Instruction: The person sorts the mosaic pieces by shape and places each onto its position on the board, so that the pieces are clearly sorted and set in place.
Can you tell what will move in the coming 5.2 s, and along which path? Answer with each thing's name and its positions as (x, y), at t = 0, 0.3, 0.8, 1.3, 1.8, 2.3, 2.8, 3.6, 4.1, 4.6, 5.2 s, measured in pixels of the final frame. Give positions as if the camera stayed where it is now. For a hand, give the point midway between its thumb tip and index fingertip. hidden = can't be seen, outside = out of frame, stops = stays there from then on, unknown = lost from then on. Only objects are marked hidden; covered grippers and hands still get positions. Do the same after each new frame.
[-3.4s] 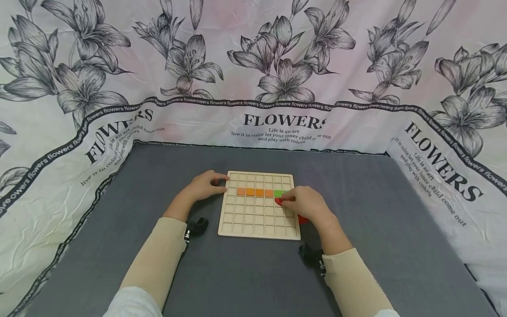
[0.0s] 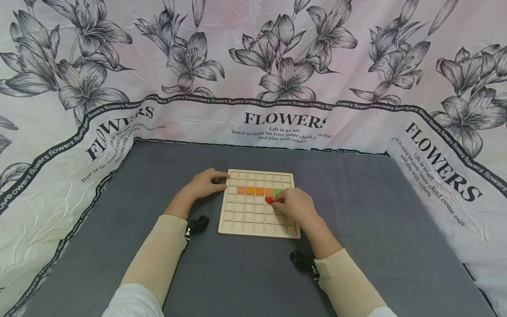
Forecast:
red quarter-circle mosaic piece: (309, 211) (309, 211) (309, 211) (309, 211) (309, 211) (308, 209) (314, 194) (277, 178) (261, 201) stops
right hand: (276, 203) (275, 204) (274, 208) (285, 191) (312, 205) (313, 215) (318, 196) (282, 180) (266, 203) (264, 202) (286, 192)

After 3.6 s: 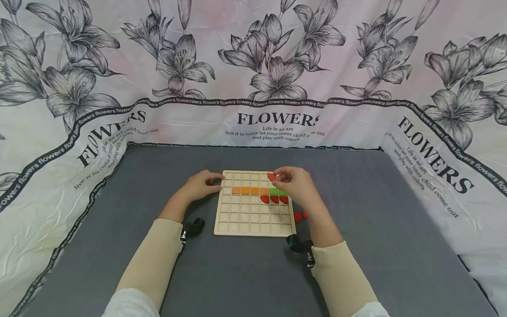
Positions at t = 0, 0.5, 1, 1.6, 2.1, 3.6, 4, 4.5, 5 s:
red quarter-circle mosaic piece: (272, 177) (256, 201) stops
red quarter-circle mosaic piece: (305, 215) (305, 215) (305, 215) (305, 215) hidden (293, 176) (281, 174) (250, 191) (245, 201)
right hand: (276, 179) (261, 203) (259, 202) (280, 191) (308, 211) (296, 177) (285, 174) (255, 192) (250, 202)

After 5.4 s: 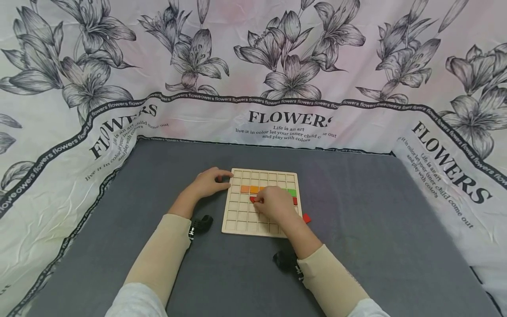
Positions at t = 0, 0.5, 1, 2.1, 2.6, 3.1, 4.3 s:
red quarter-circle mosaic piece: (307, 218) (307, 219) (307, 220) (306, 185) (278, 175) (244, 199) (245, 196)
right hand: (259, 202) (273, 192) (306, 212) (312, 186) (283, 176) (250, 200) (259, 185)

